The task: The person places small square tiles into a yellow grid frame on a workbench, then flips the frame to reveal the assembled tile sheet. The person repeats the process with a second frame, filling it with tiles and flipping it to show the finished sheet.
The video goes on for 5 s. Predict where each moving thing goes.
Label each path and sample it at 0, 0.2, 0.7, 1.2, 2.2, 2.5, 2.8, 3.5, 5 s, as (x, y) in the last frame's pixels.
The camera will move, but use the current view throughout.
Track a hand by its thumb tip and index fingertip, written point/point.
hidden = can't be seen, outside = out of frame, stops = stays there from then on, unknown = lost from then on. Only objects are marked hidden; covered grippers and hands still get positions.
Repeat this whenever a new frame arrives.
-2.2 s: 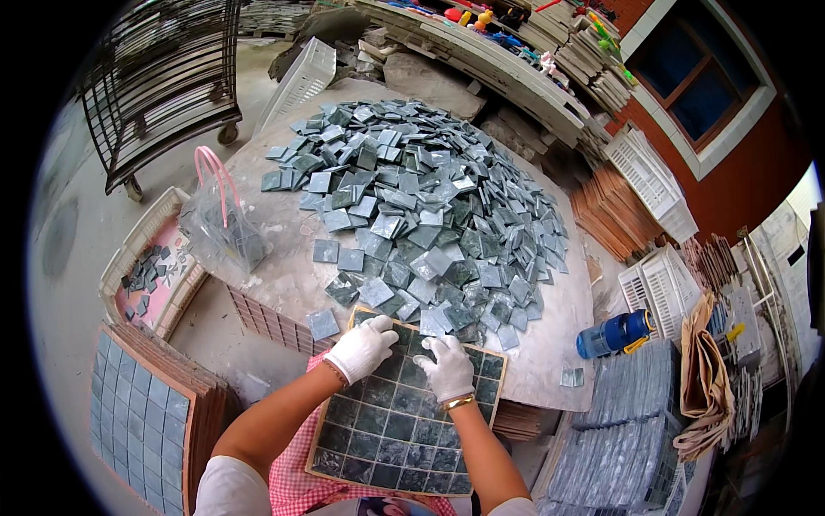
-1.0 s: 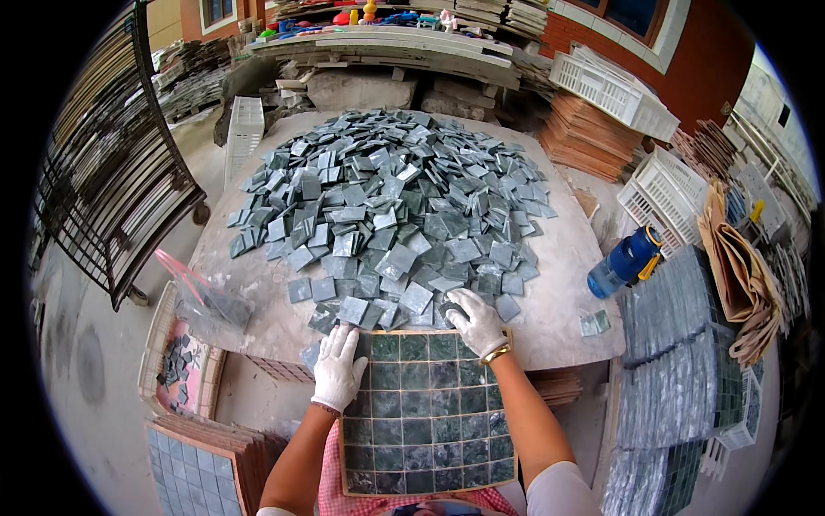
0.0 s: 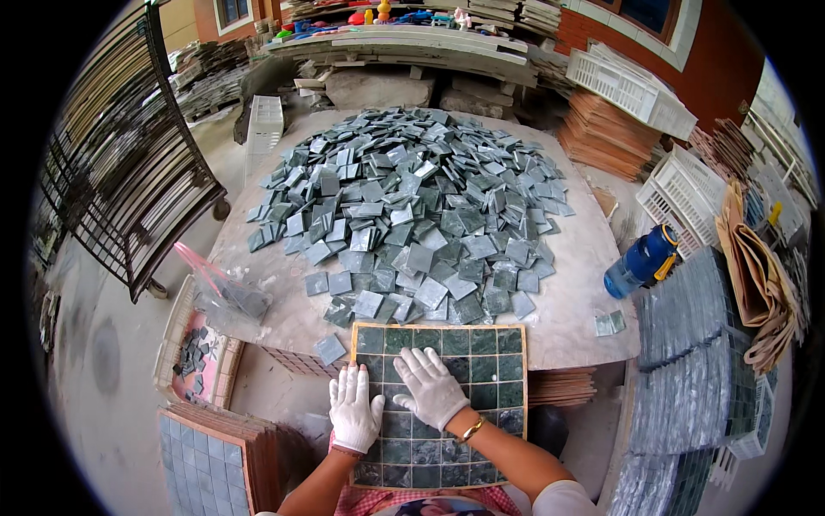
left hand: (382, 397)/(363, 368) (402, 398)/(387, 361) (349, 335)/(337, 314) (346, 318)/(327, 303) (407, 366)/(389, 327) (395, 361)/(375, 324) (386, 370)/(369, 335) (475, 374)/(465, 335) (520, 454)/(521, 414)
right hand: (397, 402)/(400, 362) (439, 359)/(456, 324) (409, 366)/(407, 342) (392, 347)/(398, 329) (494, 356)/(510, 335) (421, 390)/(433, 349) (476, 356)/(498, 324) (527, 388)/(546, 367) (559, 424)/(521, 412)

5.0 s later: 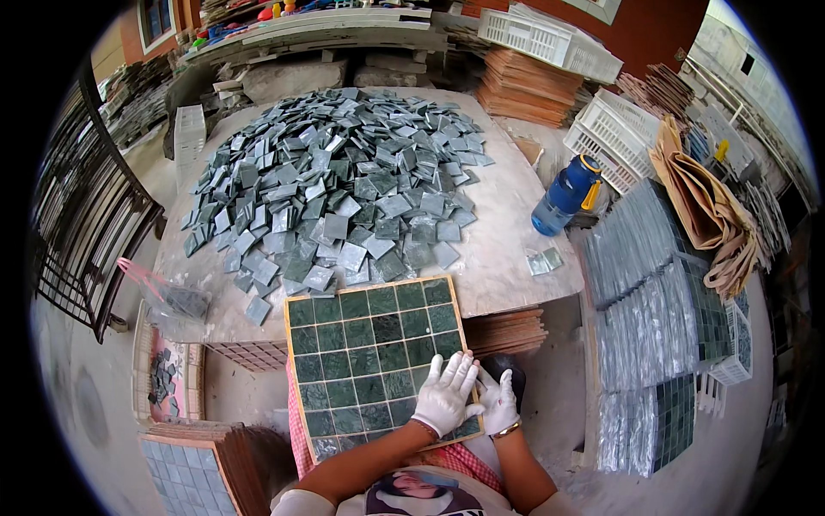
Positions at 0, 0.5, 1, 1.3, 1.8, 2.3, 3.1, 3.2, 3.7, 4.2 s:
yellow grid frame: (380, 365) (381, 368) (383, 369) (386, 372) (382, 371) (383, 371) (387, 371) (389, 370) (402, 368) (407, 364)
left hand: (479, 408)/(470, 366) (356, 435)/(333, 403) (413, 440)/(397, 398) (475, 456)/(494, 421) (341, 454)/(323, 422) (328, 448)/(301, 422) (338, 468)/(304, 423) (339, 473)/(306, 425) (296, 372)/(272, 356) (295, 353)/(284, 338)
right hand: (513, 372)/(473, 366) (511, 373)/(467, 370) (509, 369)/(464, 366) (511, 367)/(472, 364) (443, 411)/(473, 379) (444, 409)/(448, 381) (486, 428)/(486, 399) (491, 427)/(489, 400) (502, 374)/(505, 361) (501, 374)/(505, 361)

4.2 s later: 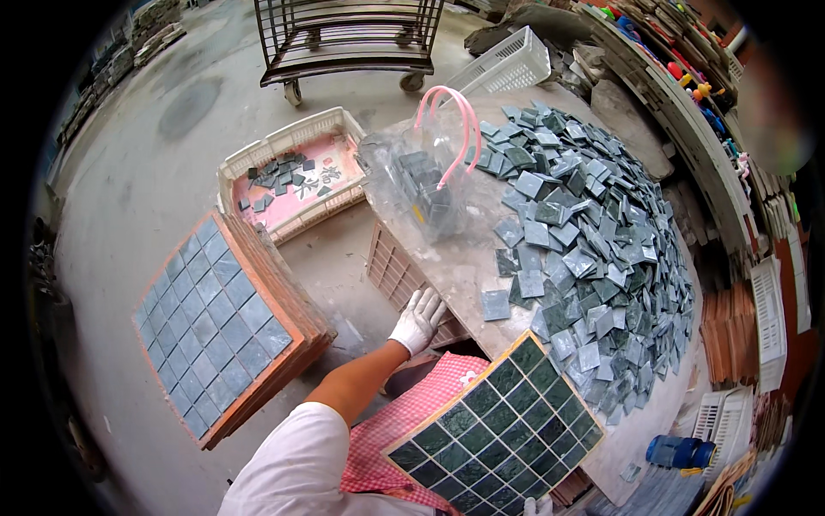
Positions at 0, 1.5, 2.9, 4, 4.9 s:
yellow grid frame: (500, 432) (494, 426) hidden hidden (529, 454)
brown grid frame: (402, 281) (417, 293) (527, 460) (504, 438) (454, 515)
left hand: (434, 324)/(441, 304) (410, 310)/(401, 316) (423, 448)/(427, 410) (435, 386)/(424, 368) (477, 414)/(499, 404)
right hand: (533, 500)/(542, 494) (528, 498)/(541, 489) (535, 502)/(532, 487) (523, 483)/(523, 493) (574, 479)/(585, 467)

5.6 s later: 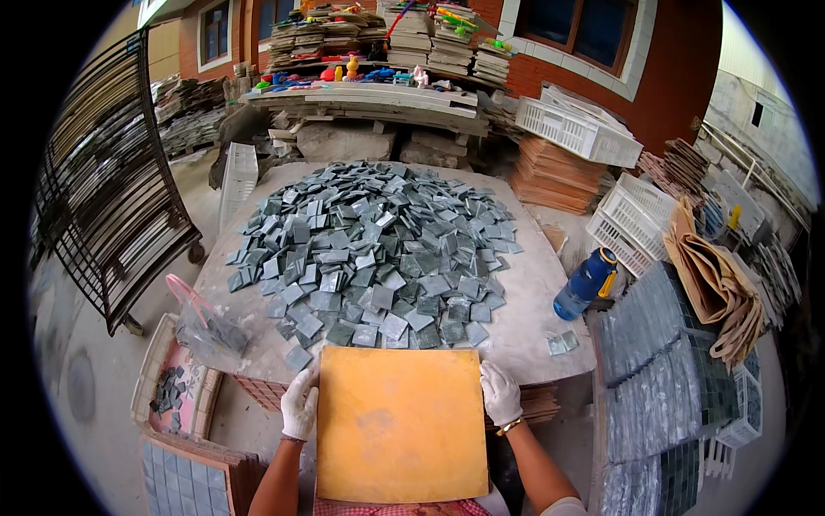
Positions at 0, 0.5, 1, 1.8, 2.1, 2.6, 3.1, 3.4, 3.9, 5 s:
yellow grid frame: (401, 423) (396, 420) (398, 426) (402, 426) (401, 389) (473, 254) (471, 266) stops
brown grid frame: hidden hidden hidden (398, 356) (400, 387) (403, 425) stops
left hand: (310, 389)/(308, 373) (312, 380)/(307, 355) (346, 374)/(338, 350) (309, 441)/(323, 413) (287, 433)/(296, 414) (325, 460)/(324, 449) (368, 496)/(345, 459) (369, 493)/(345, 456) (381, 456)/(361, 414) (457, 479)/(455, 438)
right hand: (484, 377)/(484, 365) (473, 344)/(469, 330) (452, 358)/(453, 348) (481, 460)/(469, 440) (479, 444)/(466, 430) (508, 281)/(501, 278) (521, 295)/(530, 293) (435, 379)/(439, 347) (432, 424)/(452, 385) (502, 454)/(471, 452)

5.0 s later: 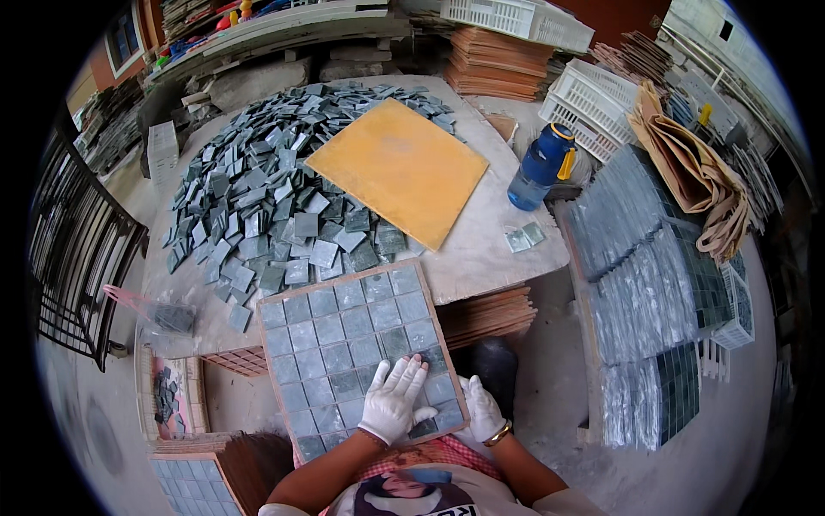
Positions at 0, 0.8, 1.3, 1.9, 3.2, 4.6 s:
brown grid frame: (361, 361) (359, 359) (361, 366) (363, 360) (209, 514) (192, 494)
left hand: (434, 412)/(422, 366) (389, 391)/(380, 353) (381, 453)/(349, 414) (334, 339)/(308, 308) outside (168, 509)/(163, 512)
right hand: (478, 376)/(445, 377) (480, 376)/(447, 372) (488, 370)/(453, 371) (479, 367)/(452, 370) (230, 448)/(231, 445) (365, 389)/(358, 394)

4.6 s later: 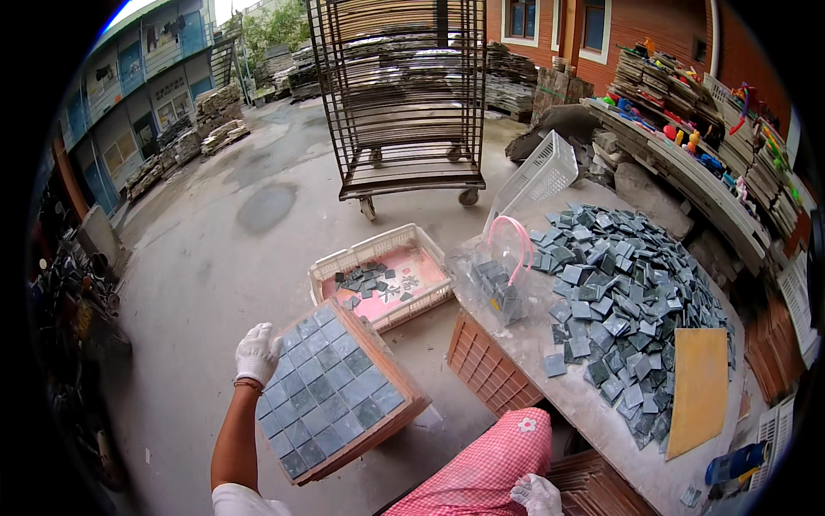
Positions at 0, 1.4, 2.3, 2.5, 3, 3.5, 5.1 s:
yellow grid frame: (699, 390) (707, 383) (565, 459) (562, 469) (546, 472) (567, 453) (567, 453)
left hand: (282, 337)/(269, 326) (442, 372)/(445, 358) (512, 366)/(527, 373) (525, 409)/(537, 406) (511, 423)/(517, 417) (539, 371)/(536, 355) (613, 328)/(616, 307)
right hand: (537, 481)/(526, 477) (694, 416)/(688, 423) (611, 485)/(614, 472) (637, 460)/(634, 447) (621, 460)/(620, 451) (661, 412)/(678, 401) (652, 374)/(667, 361)

